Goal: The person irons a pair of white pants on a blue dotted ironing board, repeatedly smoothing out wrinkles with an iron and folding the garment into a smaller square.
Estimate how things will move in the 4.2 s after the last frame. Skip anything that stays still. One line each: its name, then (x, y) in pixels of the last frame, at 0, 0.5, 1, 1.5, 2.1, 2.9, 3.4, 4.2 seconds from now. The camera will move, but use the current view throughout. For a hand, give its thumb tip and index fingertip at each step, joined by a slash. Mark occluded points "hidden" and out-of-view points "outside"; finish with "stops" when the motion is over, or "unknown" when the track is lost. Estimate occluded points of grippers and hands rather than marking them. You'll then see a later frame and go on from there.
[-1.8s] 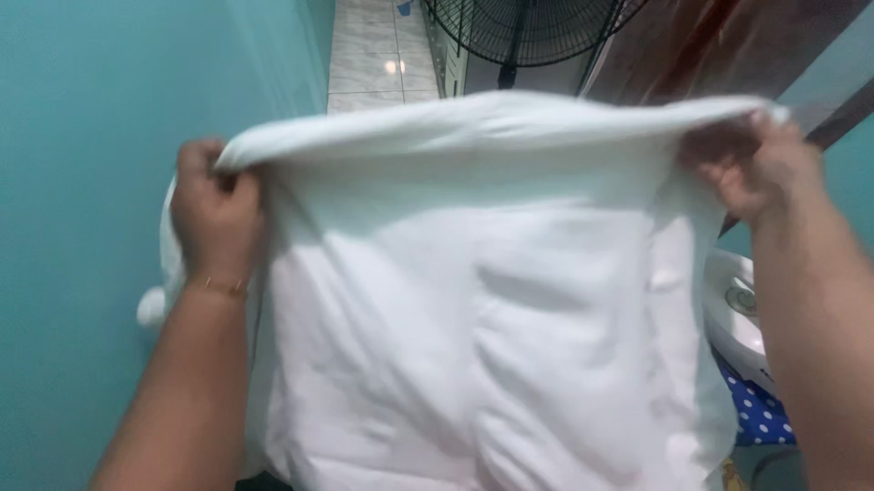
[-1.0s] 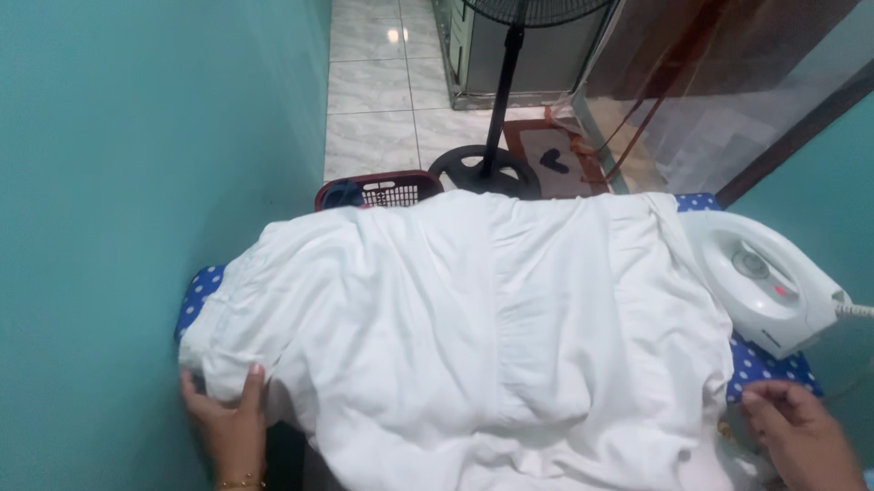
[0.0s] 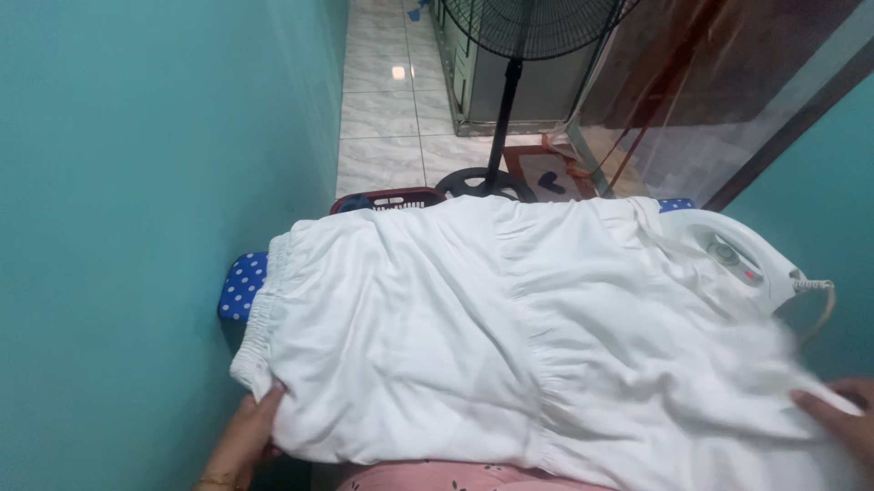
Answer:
white garment with elastic waistband: (492, 341) (489, 340) (485, 328) (506, 328) (453, 327) (515, 290) (491, 322) (514, 263)
white electric iron: (735, 266) (735, 266) (735, 266) (724, 243) (546, 276) (367, 303) (546, 283) (348, 265)
left hand: (281, 385)/(277, 394) (307, 296)/(251, 269) (276, 255)/(247, 239) (273, 314)/(246, 304) (244, 329)/(239, 318) (302, 286)/(250, 266) (252, 266)/(234, 248) (264, 274)/(252, 246)
right hand: (755, 387)/(789, 377) (640, 269)/(644, 264) (645, 206)/(656, 205) (701, 251)/(734, 239) (551, 259)/(576, 243) (353, 293)/(392, 282) (533, 258)/(571, 257) (328, 249)/(364, 236)

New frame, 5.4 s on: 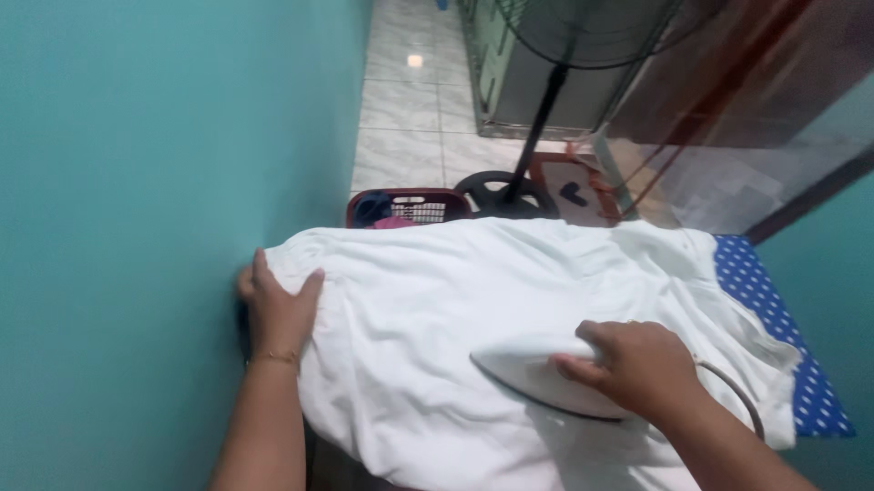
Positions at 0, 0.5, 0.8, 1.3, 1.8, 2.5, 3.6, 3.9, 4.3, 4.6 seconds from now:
white garment with elastic waistband: (519, 307) (527, 347) (527, 347) (527, 347) (519, 359) (510, 365) (543, 304) (527, 296) (510, 300) (532, 297)
white electric iron: (560, 374) (822, 359) (817, 341) (809, 329) (779, 306) (824, 325) (824, 325) (824, 325) (824, 325) outside
left hand: (320, 274)/(253, 253) (471, 337)/(450, 299) (478, 347)/(456, 313) (478, 355)/(460, 312) (321, 363)/(256, 379) (260, 381)/(282, 367) (285, 223)/(305, 225) (313, 297)/(276, 275) (299, 317)/(231, 319) (288, 326)/(224, 314)
right hand: (560, 364)/(586, 343) (843, 327)/outside (842, 305)/(862, 329) (805, 295)/(831, 300) (781, 287)/(814, 289) (801, 403)/(812, 419) outside/(862, 256) (721, 298)/(751, 268) (684, 268)/(685, 254) (758, 223)/(797, 188)

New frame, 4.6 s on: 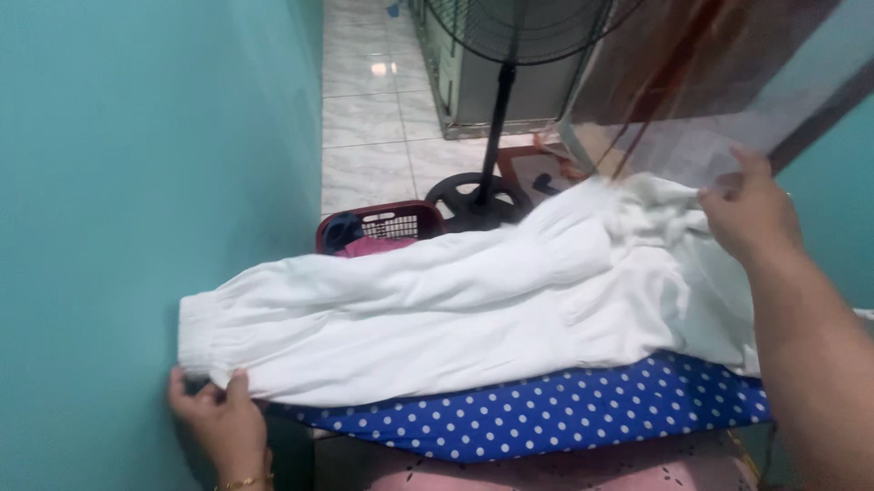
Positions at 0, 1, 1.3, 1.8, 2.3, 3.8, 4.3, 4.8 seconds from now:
white garment with elastic waistband: (485, 307) (504, 315) (504, 315) (504, 315) (482, 300) (514, 344) (536, 346) (512, 331)
white electric iron: (870, 351) outside outside outside hidden hidden hidden hidden
left hand: (244, 375)/(176, 374) (852, 477)/(871, 413) outside/(829, 428) (687, 436)/(679, 388) (477, 377)/(465, 337) (271, 335)/(241, 320) (344, 313)/(318, 295) (284, 310)/(250, 301)
right hand: (706, 193)/(741, 150) outside outside outside (735, 339)/(766, 325) (580, 280)/(564, 261) (580, 266)/(550, 229) (640, 212)/(628, 198)

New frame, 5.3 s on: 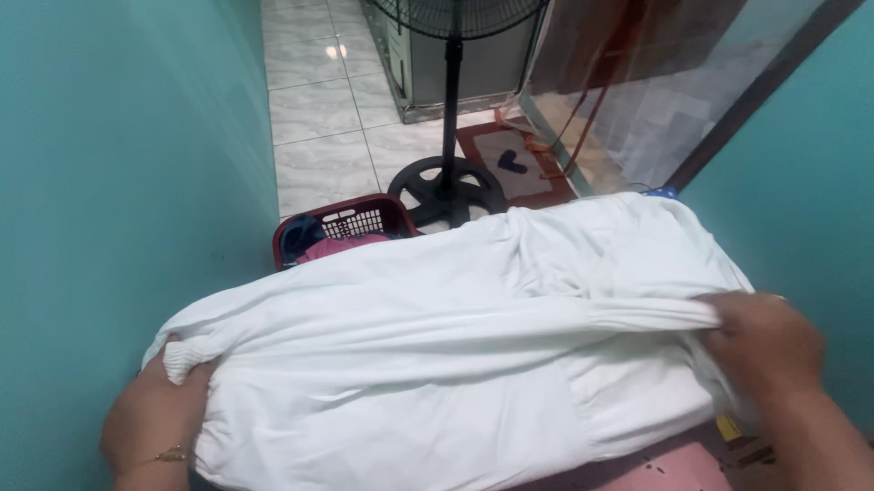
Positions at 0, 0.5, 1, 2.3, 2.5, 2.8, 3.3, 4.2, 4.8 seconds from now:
white garment with elastic waistband: (464, 348) (481, 366) (489, 407) (461, 343) (466, 342) (463, 348) (463, 341) (466, 336) (471, 326)
left hand: (212, 359)/(174, 348) (135, 387)/(120, 383) (195, 388)/(164, 379) (371, 326)/(346, 288) (405, 320)/(390, 312) (397, 325)/(374, 318) (391, 320)/(370, 317) (419, 390)/(390, 347) (436, 446)/(409, 391)
right hand: (699, 325)/(693, 305) (873, 329)/outside outside (652, 243)/(658, 212) (659, 220)/(664, 231) (649, 242)/(654, 225) (638, 170)/(656, 167) (790, 278)/(813, 280) (821, 348)/(826, 349)

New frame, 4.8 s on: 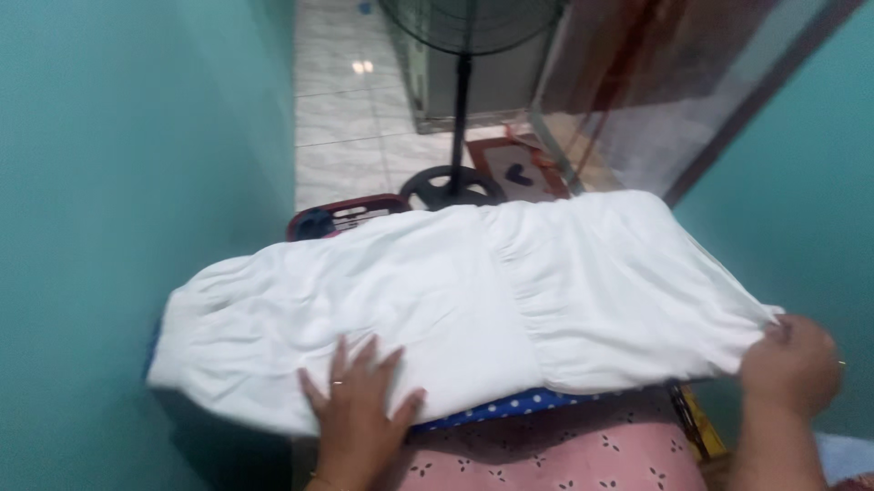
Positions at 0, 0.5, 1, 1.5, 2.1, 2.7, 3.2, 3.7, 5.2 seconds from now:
white garment with elastic waistband: (457, 300) (459, 318) (458, 310) (460, 316) (445, 335) (445, 335) (445, 335) (403, 302) (396, 271)
white electric iron: hidden hidden hidden hidden hidden outside (703, 344) (440, 370) (404, 318)
left hand: (416, 398)/(395, 349) (217, 368)/(173, 380) (197, 389)/(197, 381) (207, 385)/(163, 387) (298, 365)/(255, 326) (665, 451)/(636, 360) (289, 373)/(217, 360) (177, 400)/(166, 395) (182, 346)/(172, 348)
right hand: (782, 332)/(787, 335) (607, 298)/(634, 265) (584, 307)/(607, 281) (588, 318)/(605, 288) (719, 373)/(757, 330) outside (699, 352)/(737, 343) (424, 352)/(454, 325) (391, 301)/(423, 276)

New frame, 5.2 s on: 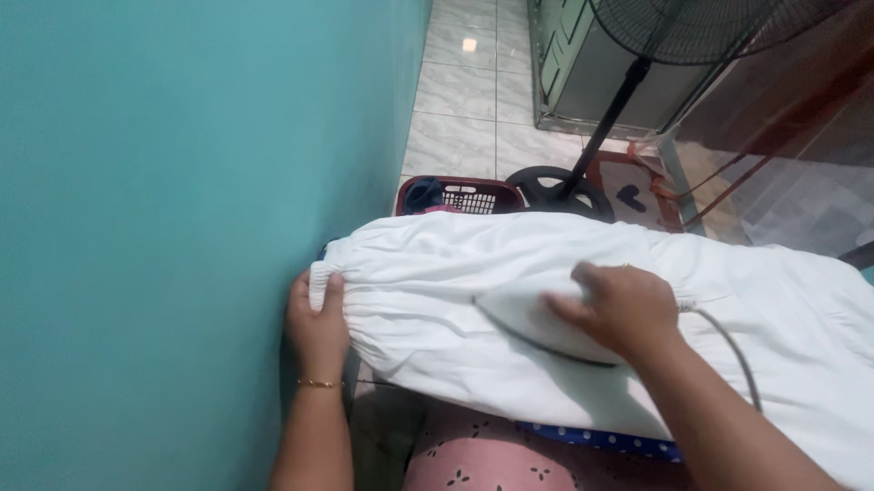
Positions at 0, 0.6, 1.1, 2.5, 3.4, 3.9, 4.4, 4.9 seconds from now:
white garment with elastic waistband: (560, 273) (603, 301) (559, 331) (600, 335) stops
white electric iron: (553, 322) (449, 287) (592, 283) (562, 429) (742, 426) (712, 360) (693, 332) (792, 369)
left hand: (339, 274)/(324, 271) (370, 299)/(317, 252) (351, 293)/(310, 261) (461, 325)/(447, 283) (467, 321)/(460, 268) (557, 321)/(549, 282) stops
right hand: (549, 301)/(583, 286) (433, 271)/(475, 262) (576, 249)/(614, 253) (565, 436)/(594, 409) (743, 403)/(778, 387) (707, 324)/(745, 341) (690, 294)/(726, 301) (797, 327)/(840, 335)

